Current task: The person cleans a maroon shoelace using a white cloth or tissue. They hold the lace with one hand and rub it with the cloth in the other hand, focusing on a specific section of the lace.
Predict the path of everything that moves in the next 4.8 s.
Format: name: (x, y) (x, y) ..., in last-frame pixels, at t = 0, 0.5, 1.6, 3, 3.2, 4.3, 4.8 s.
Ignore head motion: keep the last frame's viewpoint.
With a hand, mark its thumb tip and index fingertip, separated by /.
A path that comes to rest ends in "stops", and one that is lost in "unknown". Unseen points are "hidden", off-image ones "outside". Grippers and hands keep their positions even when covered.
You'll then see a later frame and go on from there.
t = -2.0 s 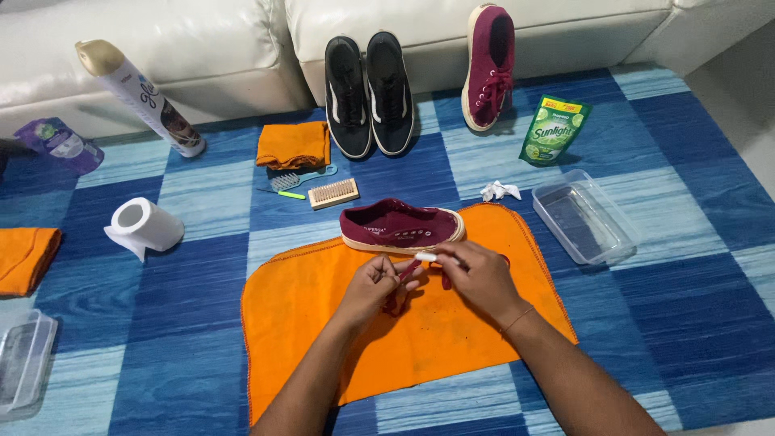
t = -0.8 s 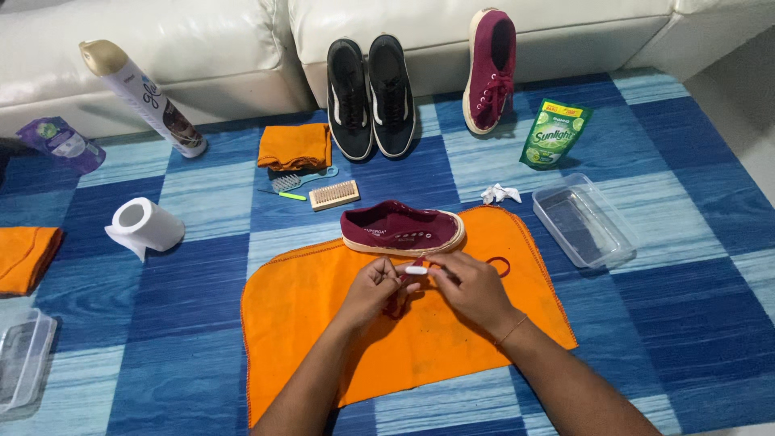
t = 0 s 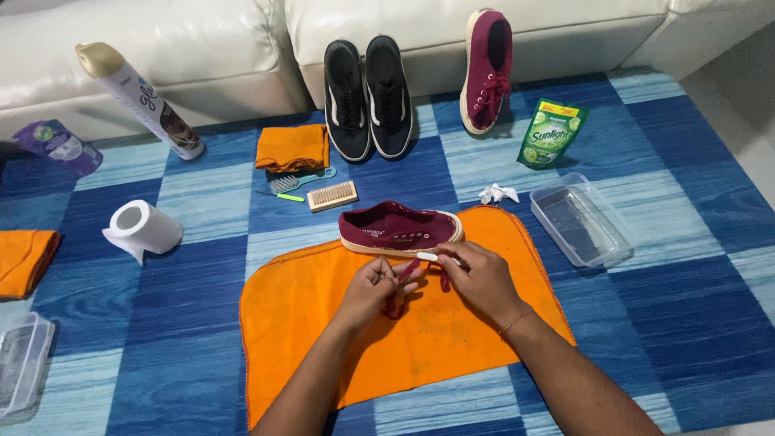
white toothbrush: (444, 259) (446, 259) (443, 261) (444, 261) (444, 261) (448, 258) (432, 274)
right hand: (441, 256)/(435, 247) (441, 256)/(438, 246) (439, 257)/(435, 249) (439, 257)/(436, 250) (439, 256)/(436, 250) (443, 254)/(441, 246) (428, 271)/(421, 262)

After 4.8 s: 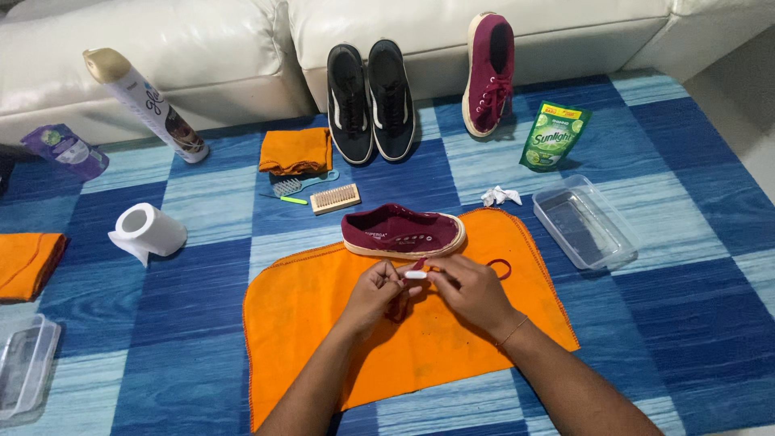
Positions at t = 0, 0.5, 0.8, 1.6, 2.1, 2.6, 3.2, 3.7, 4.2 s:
white toothbrush: (434, 276) (445, 264) (445, 263) (451, 251) (458, 253) (435, 276) (437, 265) (447, 253) (449, 252)
right hand: (429, 273)/(422, 264) (440, 259)/(439, 252) (441, 258)/(438, 250) (447, 251)/(447, 245) (447, 255)/(442, 243) (432, 273)/(421, 270) (440, 270)/(430, 269) (451, 256)/(441, 256) (452, 253)/(442, 253)

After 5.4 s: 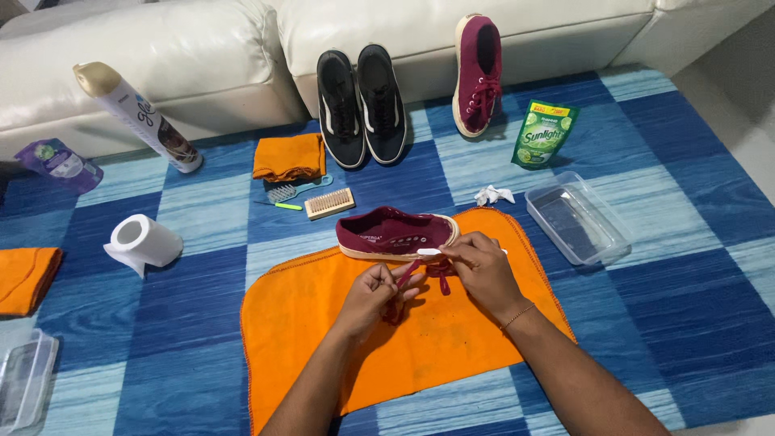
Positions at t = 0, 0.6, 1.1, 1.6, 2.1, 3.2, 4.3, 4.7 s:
white toothbrush: (447, 252) (439, 259) (442, 257) (445, 252) (435, 264) (435, 264) (440, 278) (437, 283)
right hand: (452, 254)/(440, 252) (441, 263)/(433, 263) (443, 260)/(436, 260) (448, 253)/(438, 251) (431, 268)/(427, 266) (433, 269)/(427, 267) (438, 281)/(427, 275) (434, 284)/(419, 276)

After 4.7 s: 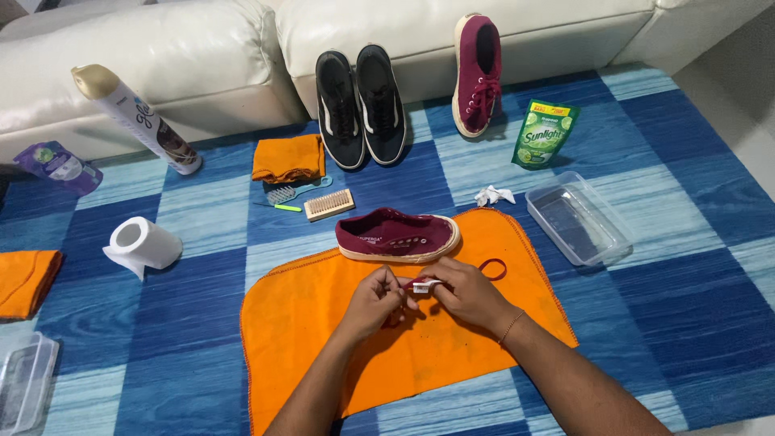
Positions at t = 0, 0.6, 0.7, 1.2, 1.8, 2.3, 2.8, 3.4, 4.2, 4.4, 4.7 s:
maroon shoelace: (409, 285) (409, 283) (409, 282) (408, 281) (408, 281) (410, 280) (409, 281) (405, 276) (395, 291) (401, 278) (396, 294)
white toothbrush: (436, 283) (438, 282) (438, 281) (440, 278) (441, 277) (442, 276) (441, 277) (439, 272) (429, 273) (445, 259) (431, 272)
left hand: (404, 293)/(395, 295) (402, 291)/(399, 293) (403, 289)/(400, 291) (407, 292)/(402, 283) (410, 294)/(402, 282) (407, 291)/(404, 282) (403, 283)/(403, 284) (397, 280)/(396, 282) (397, 282)/(395, 283) (392, 278)/(389, 278) (396, 283)/(393, 283)
right hand: (433, 285)/(419, 277) (435, 283)/(425, 278) (435, 281)/(425, 277) (438, 281)/(426, 276) (437, 281)/(429, 276) (439, 279)/(429, 276) (438, 279)/(427, 277) (432, 276)/(421, 267) (423, 281)/(409, 268) (438, 264)/(425, 253) (424, 281)/(412, 270)

